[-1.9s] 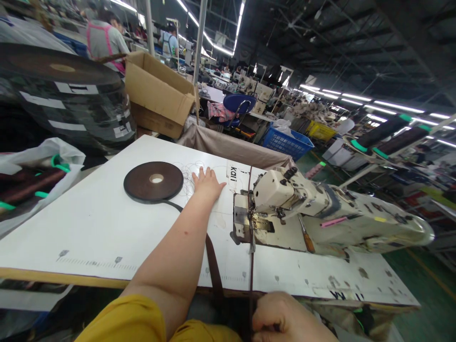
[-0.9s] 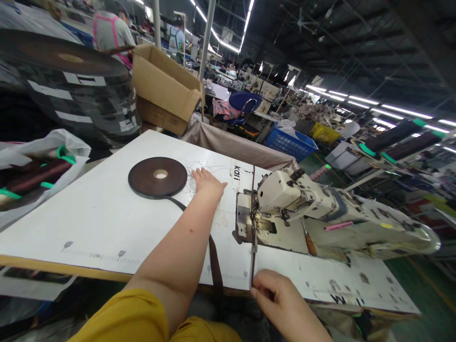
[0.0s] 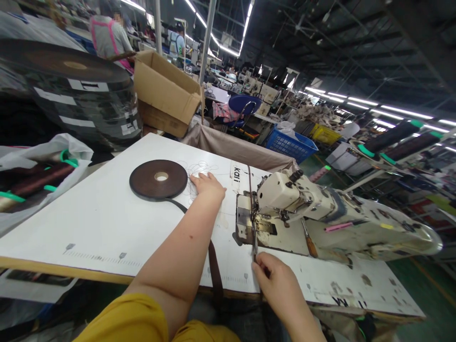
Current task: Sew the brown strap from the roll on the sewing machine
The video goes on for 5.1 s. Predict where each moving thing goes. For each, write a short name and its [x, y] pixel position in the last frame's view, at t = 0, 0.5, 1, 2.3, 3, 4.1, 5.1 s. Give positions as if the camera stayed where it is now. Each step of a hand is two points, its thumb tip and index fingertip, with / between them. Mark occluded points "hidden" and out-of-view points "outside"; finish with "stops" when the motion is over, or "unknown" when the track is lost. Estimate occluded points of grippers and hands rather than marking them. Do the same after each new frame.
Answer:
brown strap: [255, 258] [254, 267] [253, 268] [254, 262] [255, 262] [255, 271] [254, 271]
left hand: [224, 187]/[207, 172] [233, 183]/[223, 168] [221, 180]/[203, 170] [241, 193]/[237, 181] [231, 183]/[220, 171] [226, 181]/[215, 171] [238, 192]/[233, 180]
right hand: [256, 263]/[261, 274] [253, 273]/[257, 279] [256, 306]/[261, 313] [251, 257]/[257, 264] [253, 262]/[259, 269] outside [262, 307]/[263, 310]

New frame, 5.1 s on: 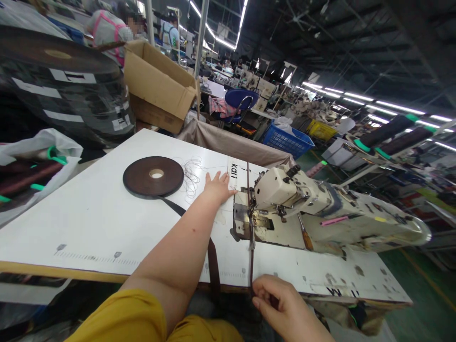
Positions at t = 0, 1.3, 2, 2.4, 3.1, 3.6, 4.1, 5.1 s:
brown strap: [252, 266] [253, 267] [252, 266] [252, 256] [252, 261] [253, 266] [253, 253] hidden
left hand: [236, 188]/[230, 176] [223, 177]/[216, 161] [221, 177]/[203, 165] [247, 193]/[243, 179] [235, 184]/[231, 169] [215, 173]/[212, 159] [210, 173]/[208, 160] [205, 171]/[197, 160]
right hand: [260, 300]/[260, 303] [255, 316]/[266, 323] outside [250, 253]/[255, 262] [247, 261]/[255, 268] [258, 314]/[267, 323] [253, 251]/[257, 261] unknown

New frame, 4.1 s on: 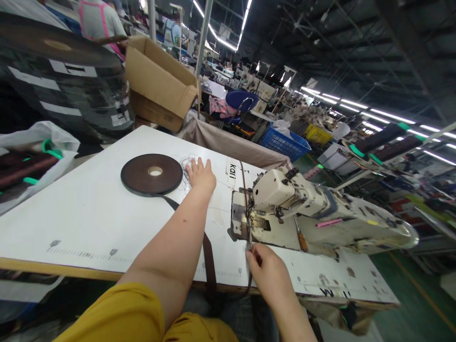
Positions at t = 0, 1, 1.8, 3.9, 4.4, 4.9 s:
brown strap: [249, 253] hidden [249, 263] [248, 258] [250, 248] [249, 260]
left hand: [209, 172]/[207, 159] [205, 171]/[196, 159] [219, 174]/[203, 162] [219, 174]/[202, 165] [230, 182]/[222, 169] [228, 180]/[217, 167]

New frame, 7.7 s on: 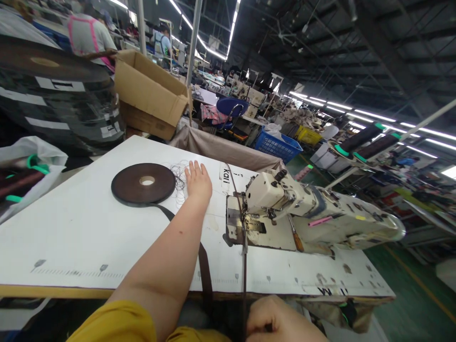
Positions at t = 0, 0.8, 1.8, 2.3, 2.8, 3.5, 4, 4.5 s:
brown strap: [244, 270] [245, 269] [247, 269] [246, 256] [247, 267] [246, 266] [245, 259] hidden
left hand: [205, 178]/[202, 165] [227, 191]/[221, 179] [219, 179]/[201, 166] [216, 182]/[200, 171] [215, 179]/[198, 169] [238, 198]/[237, 189] [212, 185]/[196, 174] [210, 185]/[193, 175]
right hand: [247, 334]/outside [248, 302]/[253, 314] [260, 336]/[263, 339] [246, 259]/[252, 268] [257, 315]/[259, 317] [252, 285]/[255, 290] [249, 266]/[249, 272] unknown

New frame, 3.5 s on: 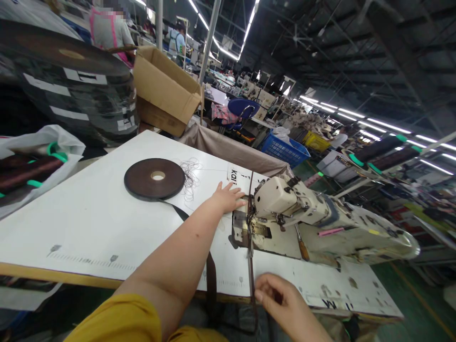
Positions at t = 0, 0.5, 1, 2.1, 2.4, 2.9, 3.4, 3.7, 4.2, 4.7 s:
brown strap: [251, 270] [250, 263] hidden [249, 266] [248, 272] [250, 260] [249, 273] [249, 265] [250, 260] [251, 260]
left hand: [244, 200]/[243, 191] [219, 184]/[204, 173] [217, 185]/[201, 173] [230, 188]/[221, 174] [218, 180]/[199, 170] [219, 181]/[203, 170] [220, 183]/[205, 172] [216, 184]/[209, 175] [211, 179]/[212, 177] [207, 157]/[209, 156]
right hand: [257, 290]/[258, 295] [254, 270]/[253, 276] unknown

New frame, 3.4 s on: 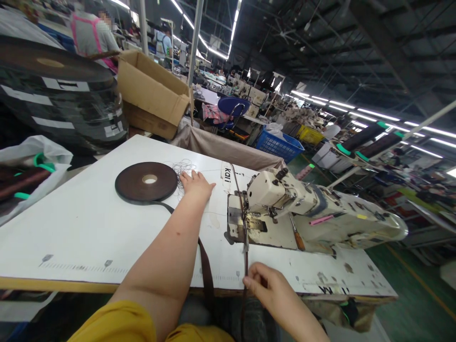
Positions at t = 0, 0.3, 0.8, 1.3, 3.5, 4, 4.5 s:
brown strap: [246, 266] [246, 258] [247, 254] [248, 254] [272, 255] stops
left hand: [214, 182]/[199, 172] [209, 183]/[203, 175] [204, 179]/[206, 176] [198, 157]/[200, 156] [223, 176]/[221, 180] [239, 214]/[229, 216] [215, 150]/[217, 159]
right hand: [245, 280]/[250, 290] [246, 261]/[253, 271] [250, 257]/[250, 260] [249, 256]/[249, 260] [228, 231]/[211, 227] unknown

